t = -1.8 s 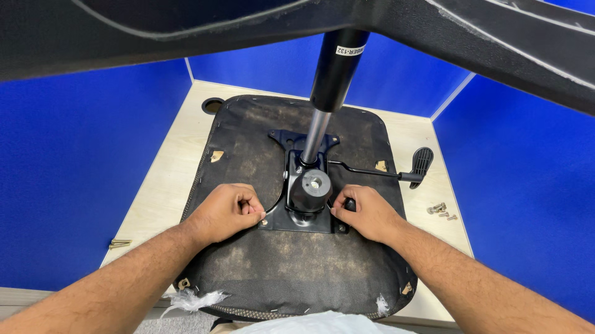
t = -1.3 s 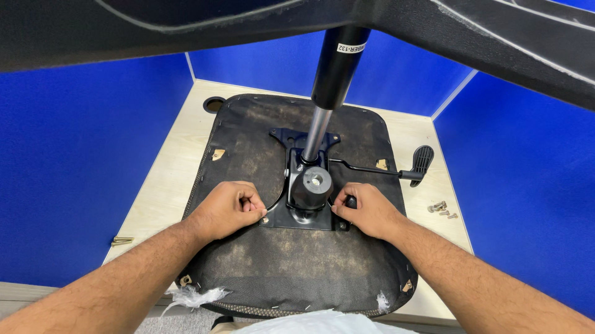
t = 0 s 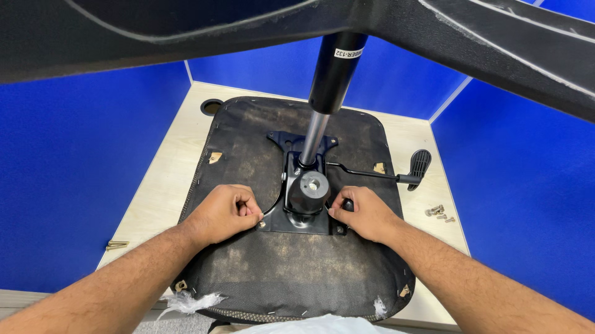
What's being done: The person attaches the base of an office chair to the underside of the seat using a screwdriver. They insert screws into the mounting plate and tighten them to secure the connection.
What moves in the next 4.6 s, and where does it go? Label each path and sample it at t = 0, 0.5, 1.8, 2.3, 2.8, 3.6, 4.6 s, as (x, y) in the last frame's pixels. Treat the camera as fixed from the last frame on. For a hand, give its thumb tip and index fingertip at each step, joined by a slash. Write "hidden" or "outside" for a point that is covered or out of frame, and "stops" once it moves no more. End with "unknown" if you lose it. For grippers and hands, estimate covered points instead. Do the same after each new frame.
black-handled screwdriver: (348, 205) (351, 206) (270, 182) (268, 182) (264, 183) (257, 184) (259, 181)
left hand: (257, 218)/(255, 222) (259, 219)/(256, 222) (265, 213)/(267, 209) (265, 212)/(266, 208) (264, 214)/(265, 211) (264, 217)/(260, 218) (273, 196)/(274, 187)
right hand: (331, 213)/(337, 213) (335, 216)/(340, 211) (263, 168)/(261, 151) (259, 171)/(256, 154) (258, 180)/(253, 155) (254, 178)/(246, 153) (262, 171)/(241, 160)

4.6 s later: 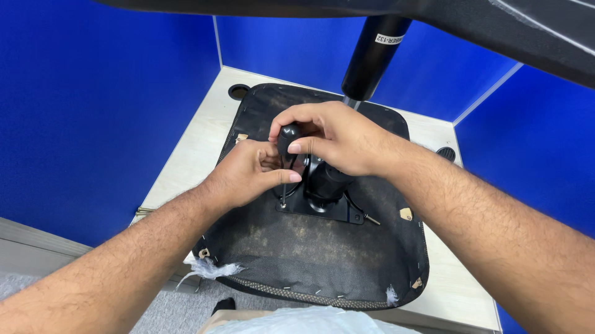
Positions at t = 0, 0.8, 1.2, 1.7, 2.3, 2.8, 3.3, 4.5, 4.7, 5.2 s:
black-handled screwdriver: (286, 160) (287, 162) (298, 158) (339, 210) (343, 241) stops
brass screw: (373, 220) (373, 220) (373, 220) (373, 219) (373, 219) (371, 216) (365, 209) (360, 215) stops
left hand: (297, 178)/(296, 170) (294, 176)/(302, 166) (283, 182)/(287, 165) (282, 218)/(282, 208) (307, 242)/(304, 238) (316, 222)/(310, 195) (318, 208)/(301, 157) stops
right hand: (291, 150)/(271, 137) (284, 151)/(280, 127) (300, 146)/(297, 121) (374, 204)/(373, 190) (380, 229)/(381, 217) (369, 219)/(368, 208) (367, 209)/(363, 201) (359, 216)/(358, 210) stops

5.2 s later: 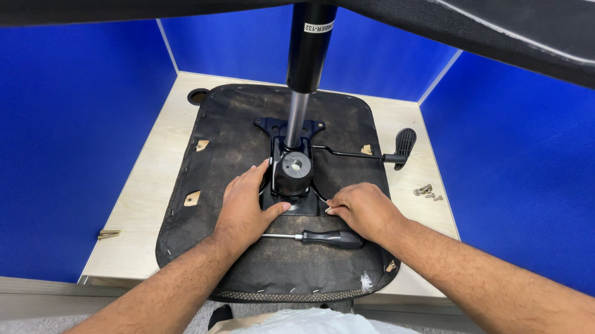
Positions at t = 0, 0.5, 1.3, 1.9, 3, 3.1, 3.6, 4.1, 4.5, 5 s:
black-handled screwdriver: (314, 238) (314, 238) (314, 238) (316, 239) (376, 171) (376, 170) (377, 172) (373, 171) (369, 171) (374, 173)
left hand: (288, 207)/(265, 159) (292, 205)/(267, 164) (260, 201)/(266, 164) (252, 199)/(251, 192) (334, 213)/(329, 211) stops
right hand: (330, 211)/(332, 206) (328, 214)/(330, 206) (332, 217)/(328, 205) (341, 247)/(339, 227) (391, 160)/(395, 141) (391, 159)/(394, 141) (391, 161)/(394, 142) (386, 167)/(382, 146) (371, 153)/(390, 146) (379, 147)/(401, 151)

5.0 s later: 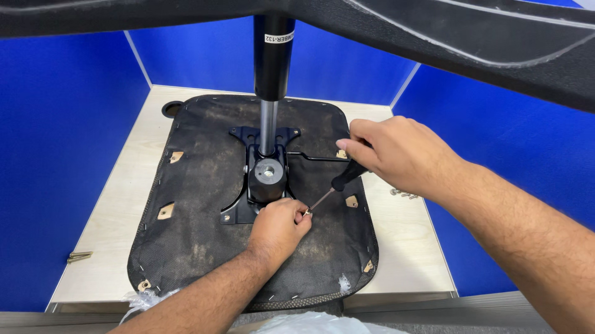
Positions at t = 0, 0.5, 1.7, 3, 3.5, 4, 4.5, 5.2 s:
black-handled screwdriver: (345, 177) (344, 181) (346, 186) (341, 182) (352, 188) (350, 193) (345, 187) (346, 194)
left hand: (309, 218)/(305, 214) (307, 217)/(306, 214) (309, 219)/(305, 214) (309, 230)/(300, 211) stops
right hand: (348, 151)/(369, 154) (347, 164)/(363, 166) (350, 178)/(366, 174) (347, 172)/(359, 164) (370, 192)/(369, 183) (360, 206)/(365, 188) (354, 178)/(366, 179) (353, 196)/(365, 181)

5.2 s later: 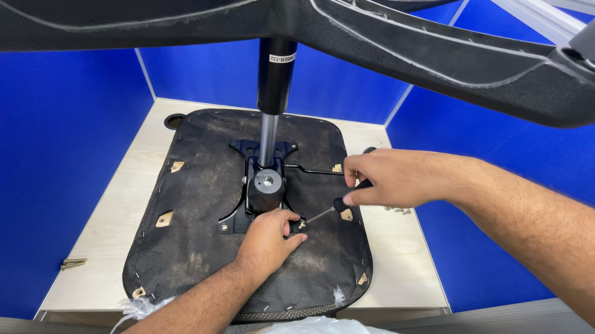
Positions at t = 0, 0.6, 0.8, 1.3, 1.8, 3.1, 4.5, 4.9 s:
right hand: (348, 204)/(360, 191) (350, 202)/(360, 192) (360, 201)/(359, 191) (357, 208)/(352, 188) (346, 192)/(354, 180) (355, 196)/(365, 186) (350, 197)/(365, 191) (344, 185)/(363, 185)

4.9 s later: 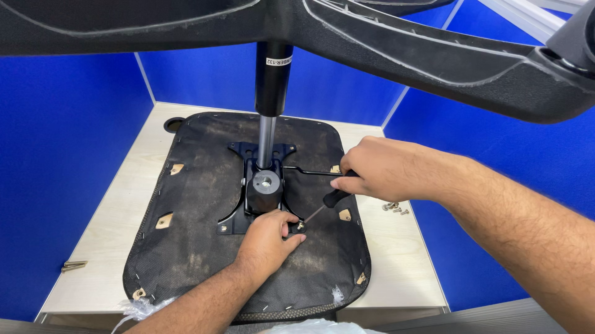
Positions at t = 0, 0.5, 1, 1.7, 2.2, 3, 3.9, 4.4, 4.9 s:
black-handled screwdriver: (334, 197) (333, 199) (336, 200) (242, 195) (235, 192) (219, 196) (269, 175) (339, 187) (341, 188)
left hand: (303, 239)/(296, 223) (303, 240)/(296, 223) (302, 240)/(295, 223) (205, 229)/(209, 221) (211, 232)/(220, 223) (211, 231)/(220, 222) (223, 223)/(220, 223) (222, 226)/(218, 224) (284, 216)/(261, 188)
right hand: (341, 186)/(359, 186) (340, 195)/(349, 190) (348, 208)/(345, 196) (259, 191)/(247, 180) (248, 187)/(238, 180) (227, 201)/(215, 194) (273, 170)/(274, 152) (334, 177)/(345, 170) (341, 180)/(350, 175)

